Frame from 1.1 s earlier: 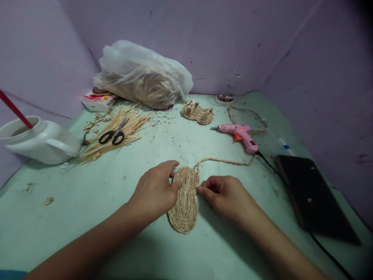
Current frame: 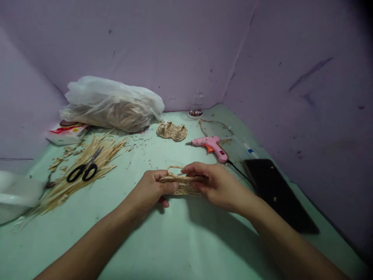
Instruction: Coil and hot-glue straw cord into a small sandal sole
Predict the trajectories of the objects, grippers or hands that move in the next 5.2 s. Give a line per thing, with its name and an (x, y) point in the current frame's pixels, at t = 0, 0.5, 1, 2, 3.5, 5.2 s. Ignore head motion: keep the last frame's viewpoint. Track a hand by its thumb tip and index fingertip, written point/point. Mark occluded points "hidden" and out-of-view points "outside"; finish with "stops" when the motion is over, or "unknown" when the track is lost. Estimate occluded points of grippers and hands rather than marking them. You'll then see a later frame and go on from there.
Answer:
coiled straw sandal sole: (184, 186) (184, 176) (179, 175) (180, 178) (180, 178) (181, 182)
pink hot glue gun: (210, 145) (209, 144) (235, 136) (227, 197) (220, 198) (211, 201)
twisted straw cord: (178, 167) (214, 169) (214, 163) (216, 162) (216, 163) (216, 165)
left hand: (184, 185)/(179, 186) (180, 173)/(176, 177) (175, 172)/(174, 176) (174, 174)/(175, 176) (174, 173)/(174, 177) (174, 175)/(170, 178)
right hand: (196, 187)/(180, 177) (210, 152)/(218, 155) (231, 152)/(230, 148) (225, 206)/(226, 205) (221, 211)/(212, 196) (216, 212)/(206, 195)

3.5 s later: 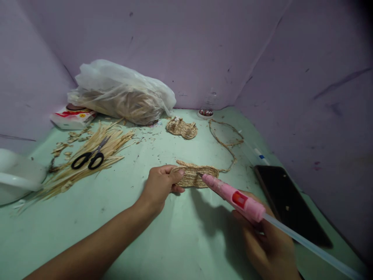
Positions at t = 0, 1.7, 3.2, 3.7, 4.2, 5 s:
coiled straw sandal sole: (194, 177) (195, 181) (191, 182) (180, 191) (154, 213) (156, 199)
pink hot glue gun: (238, 201) (230, 204) (262, 189) (239, 160) (214, 150) (213, 152)
twisted straw cord: (232, 164) (232, 167) (232, 158) (213, 170) (198, 171) (204, 174)
left hand: (189, 171)/(187, 175) (189, 172)/(183, 175) (181, 169)/(177, 175) (171, 175)/(167, 181) (161, 177)/(167, 173) (156, 216)/(156, 190)
right hand: (237, 214)/(229, 199) (232, 215)/(223, 196) (251, 204)/(249, 195) (235, 171)/(236, 173) (216, 150)/(222, 156) (170, 207)/(160, 174)

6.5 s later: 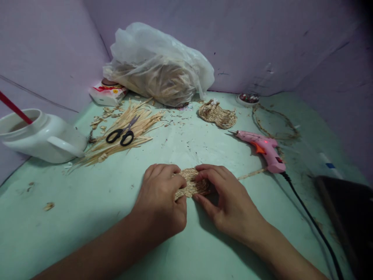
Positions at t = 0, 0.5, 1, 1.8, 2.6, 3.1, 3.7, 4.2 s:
twisted straw cord: (252, 173) (253, 174) (256, 174) (256, 175) (254, 176) (252, 175) (254, 175) (268, 171)
right hand: (200, 194)/(197, 182) (200, 194)/(197, 181) (208, 197)/(205, 174) (200, 192)/(195, 184) (197, 194)/(192, 181) (194, 191)/(186, 189) (197, 192)/(190, 189) (216, 181)/(213, 173)

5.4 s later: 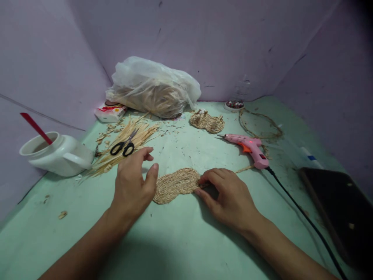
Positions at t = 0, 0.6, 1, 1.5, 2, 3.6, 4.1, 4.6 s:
pink hot glue gun: (249, 145) (249, 145) (249, 145) (249, 145) (249, 145) (249, 145) (247, 146) (243, 158)
left hand: (154, 165)/(154, 152) (175, 190)/(175, 170) (175, 190)/(174, 175) (176, 190)/(175, 180) stops
right hand: (198, 189)/(200, 187) (197, 190)/(198, 176) (196, 189)/(197, 174) (197, 191)/(198, 172) (206, 192)/(207, 194) (198, 197)/(204, 193) (248, 152)/(256, 155) unknown

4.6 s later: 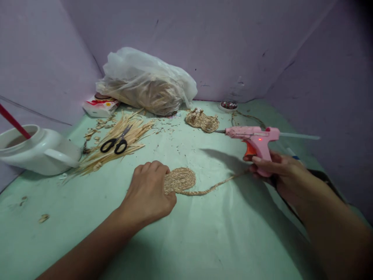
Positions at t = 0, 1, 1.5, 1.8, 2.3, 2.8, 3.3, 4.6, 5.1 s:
pink hot glue gun: (236, 158) (224, 190) (221, 192) (220, 193) (226, 190) (230, 188) (231, 186) (237, 147) (238, 149)
twisted straw cord: (227, 180) (227, 180) (227, 180) (227, 180) (227, 180) (227, 180) (227, 180) (227, 180) (239, 168)

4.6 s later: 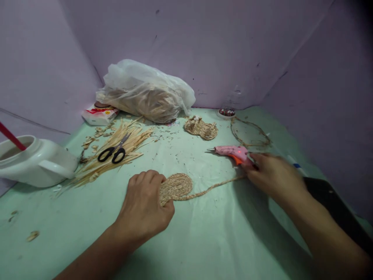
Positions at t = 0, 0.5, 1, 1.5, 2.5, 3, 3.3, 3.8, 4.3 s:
twisted straw cord: (227, 182) (240, 177) (239, 177) (240, 178) (239, 179) (239, 180) (241, 177) (238, 176) (238, 176)
left hand: (166, 197)/(166, 183) (166, 198)/(164, 185) (166, 198)/(165, 187) (166, 198)/(165, 187) (169, 198)/(165, 184) (176, 195)/(173, 180) (172, 196)/(173, 179) (172, 196)/(174, 178) (172, 196)/(177, 179)
right hand: (241, 161)/(243, 165) (192, 191)/(194, 196) (193, 185)/(195, 191) (197, 187)/(194, 191) (192, 191)/(191, 188) (190, 192)/(192, 188) (197, 192)/(195, 191) (194, 186)/(192, 185) (196, 186)/(191, 180)

